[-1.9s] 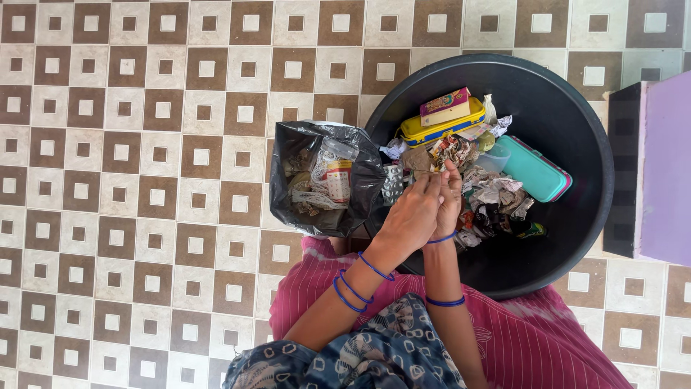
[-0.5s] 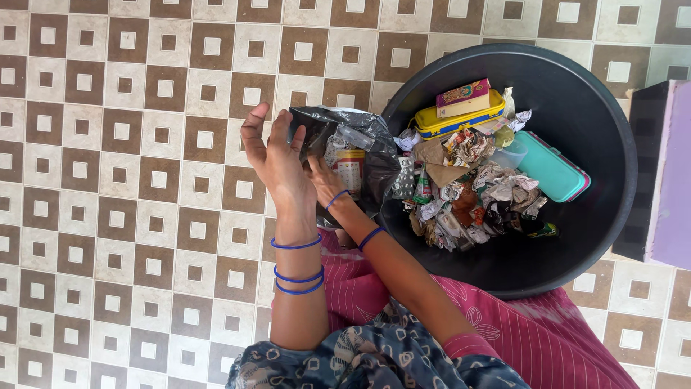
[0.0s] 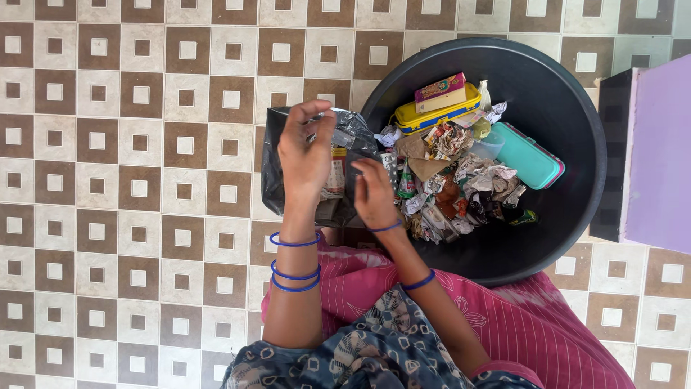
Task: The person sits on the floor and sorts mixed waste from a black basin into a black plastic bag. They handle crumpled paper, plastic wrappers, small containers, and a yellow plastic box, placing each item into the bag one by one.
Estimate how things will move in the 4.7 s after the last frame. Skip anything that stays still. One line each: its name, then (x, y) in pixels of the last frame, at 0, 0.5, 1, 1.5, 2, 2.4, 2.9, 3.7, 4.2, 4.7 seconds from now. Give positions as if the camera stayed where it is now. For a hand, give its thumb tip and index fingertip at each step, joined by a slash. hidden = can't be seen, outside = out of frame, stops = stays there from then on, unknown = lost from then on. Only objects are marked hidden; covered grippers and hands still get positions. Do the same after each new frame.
silver blister pack: (389, 170) (389, 170) (389, 170) (389, 170) (389, 170) (389, 170) (385, 176) (403, 160) (378, 160) (379, 162)
green and white plastic packet: hidden hidden hidden (421, 153) (326, 172) (333, 176) stops
left hand: (330, 118)/(326, 107) (387, 150)/(375, 138) (376, 160)/(363, 152) (333, 143)/(328, 140) (301, 128)/(297, 124) (306, 132)/(301, 127) (310, 134)/(307, 131) (328, 139)/(324, 136) (354, 153)/(343, 131) (356, 156)/(360, 149)
right hand: (361, 178)/(356, 164) (404, 207)/(405, 191) (384, 192)/(402, 174) (425, 176)/(424, 165) (333, 201)/(332, 175) (369, 186)/(368, 167) (392, 196)/(388, 178) (420, 178)/(423, 172) (405, 179)/(410, 163) (423, 166)/(417, 158)

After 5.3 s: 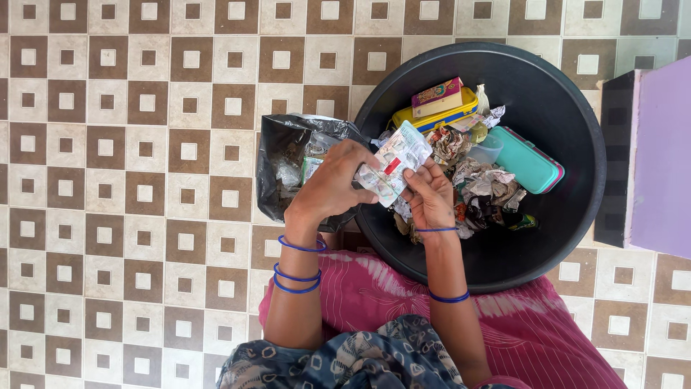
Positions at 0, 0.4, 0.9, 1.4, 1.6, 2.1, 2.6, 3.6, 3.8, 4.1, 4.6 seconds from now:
silver blister pack: (394, 163) (390, 174) (399, 180) (401, 185) (399, 184) (410, 172) (407, 178) (410, 170) (411, 169) (415, 172) (418, 169)
left hand: (374, 201)/(378, 166) (382, 173)/(369, 163) (385, 178)/(380, 164) (375, 167)/(386, 165) (375, 167)/(388, 164) (408, 183)/(411, 150) (395, 170)/(400, 164) (401, 176)/(400, 155) (394, 172)/(400, 158) (393, 172)/(404, 163) (403, 170)/(408, 158)
right hand: (409, 172)/(416, 156) (403, 178)/(410, 152) (406, 183)/(426, 168) (430, 195)/(420, 173) (408, 187)/(409, 155) (409, 180)/(422, 153) (411, 179)/(420, 173) (426, 193)/(425, 161) (415, 177)/(419, 160) (416, 177)/(423, 167) (420, 175)/(428, 167)

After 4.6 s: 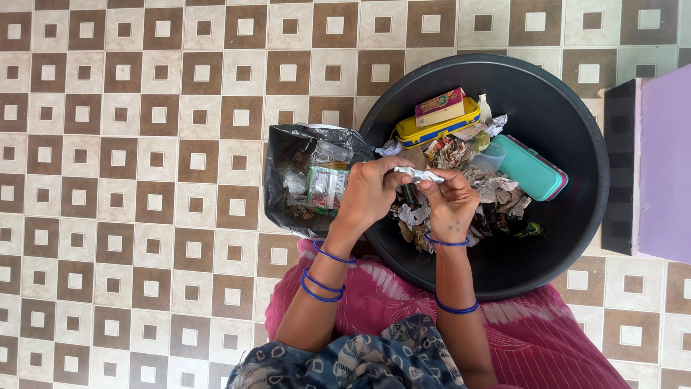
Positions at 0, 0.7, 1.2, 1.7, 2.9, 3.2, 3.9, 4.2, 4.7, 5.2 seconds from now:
silver blister pack: (418, 174) (383, 166) (347, 176) (318, 179) (318, 179) (318, 179) (318, 179) (318, 179) hidden hidden
pink and white wrapper: hidden hidden hidden hidden (428, 213) (420, 205) (410, 203) (393, 193) (339, 174) (325, 165)
left hand: (404, 175)/(408, 164) (326, 118)/(328, 110) (276, 117)/(286, 113) (294, 121)/(302, 116) (393, 181)/(388, 167) (399, 188)/(395, 170) (404, 201)/(408, 189) (380, 187)/(383, 179) (310, 132)/(304, 124) (275, 126)/(269, 119)
right hand: (421, 180)/(429, 172) (399, 177)/(398, 164) (359, 187)/(360, 175) (406, 182)/(408, 173) (418, 212)/(428, 201) (428, 211)/(429, 208) (409, 204)/(430, 178) (390, 192)/(393, 175) (354, 179)/(344, 171) (299, 168)/(299, 147)

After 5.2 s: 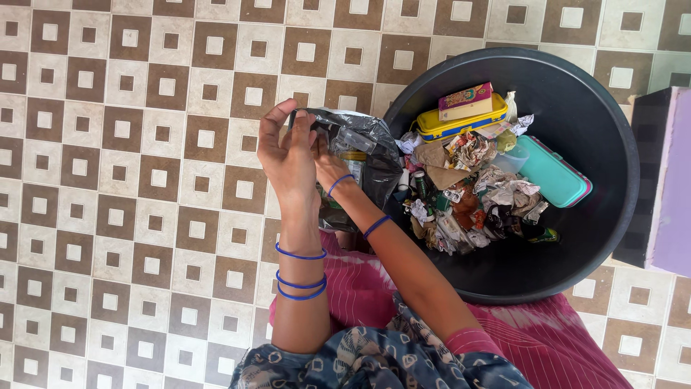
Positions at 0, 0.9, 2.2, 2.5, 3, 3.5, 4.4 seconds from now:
pink and white wrapper: (356, 164) (339, 152) stops
tan cardboard strip: (446, 176) (446, 176) (420, 171) (340, 131) (313, 144) (367, 156) (392, 185)
torn brown cardboard piece: (430, 153) (430, 153) (430, 153) (430, 153) (423, 157) (452, 171) (410, 178)
left hand: (303, 115)/(295, 107) (393, 178)/(391, 165) (411, 166)/(408, 162) (337, 143)/(339, 132) (305, 154)/(310, 144) (346, 145)/(350, 144) (416, 182)/(409, 171)
right hand: (314, 158)/(315, 135) (432, 201)/(437, 189) (471, 182)/(470, 173) (448, 183)/(446, 175) (415, 166)/(425, 153) (460, 174)/(463, 170) (406, 188)/(403, 185)

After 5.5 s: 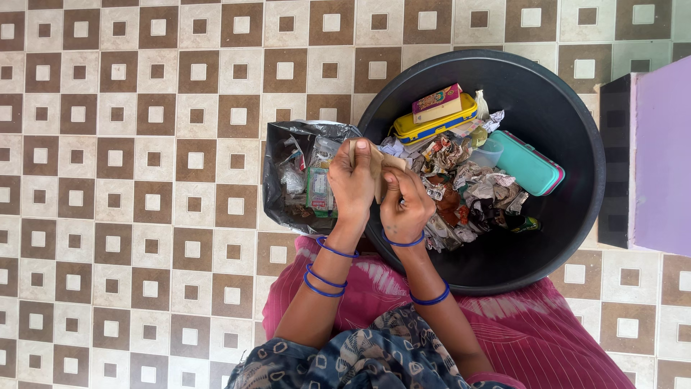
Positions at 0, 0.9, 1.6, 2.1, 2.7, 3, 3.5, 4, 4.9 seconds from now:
tan cardboard strip: (375, 171) (405, 178) (412, 187) (397, 168) (409, 176) (403, 178) (311, 149) (290, 154) (293, 158)
torn brown cardboard piece: (392, 164) (409, 161) (415, 157) (402, 146) (414, 164) (396, 168) (369, 175) (371, 176) (401, 182)
left hand: (362, 140)/(369, 146) (396, 175)/(401, 165) (415, 192)/(406, 174) (394, 168)/(387, 166) (410, 185)/(403, 174) (409, 184)/(407, 168) (313, 136)/(313, 144) (290, 162)/(292, 147) (397, 182)/(385, 157)
right hand: (390, 170)/(389, 167) (425, 165)/(409, 169) (424, 170)/(424, 168) (399, 185)/(407, 155) (425, 179)/(419, 171) (412, 176)/(409, 173) (382, 182)/(382, 166) (385, 180)/(383, 167) (403, 186)/(407, 169)

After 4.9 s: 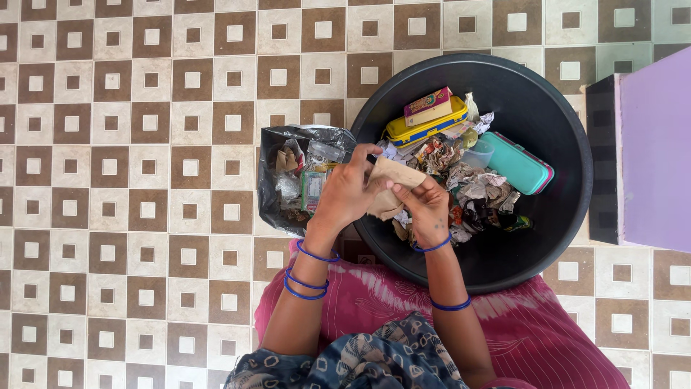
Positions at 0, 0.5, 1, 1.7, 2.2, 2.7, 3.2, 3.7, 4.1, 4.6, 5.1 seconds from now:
torn brown cardboard piece: (393, 184) (397, 197) (397, 191) (396, 182) (398, 187) (395, 182) (411, 193) (406, 181) (422, 187) (416, 189) (391, 182)
left hand: (389, 183)/(377, 158) (383, 189)/(401, 187) (388, 186)/(395, 173) (392, 180)/(396, 162) (388, 177)/(392, 174) (399, 181)/(398, 168) (410, 199)/(415, 192) (401, 186)/(389, 166) (408, 199)/(412, 189) (405, 196)/(405, 188) (390, 177)/(392, 173)
right hand: (395, 187)/(399, 171) (409, 196)/(411, 190) (403, 189)/(411, 172) (412, 188)/(411, 174) (401, 189)/(403, 183) (414, 190)/(412, 181) (419, 192)/(426, 177) (409, 192)/(407, 177) (419, 185)/(424, 187) (416, 189)/(421, 186) (399, 187)/(401, 182)

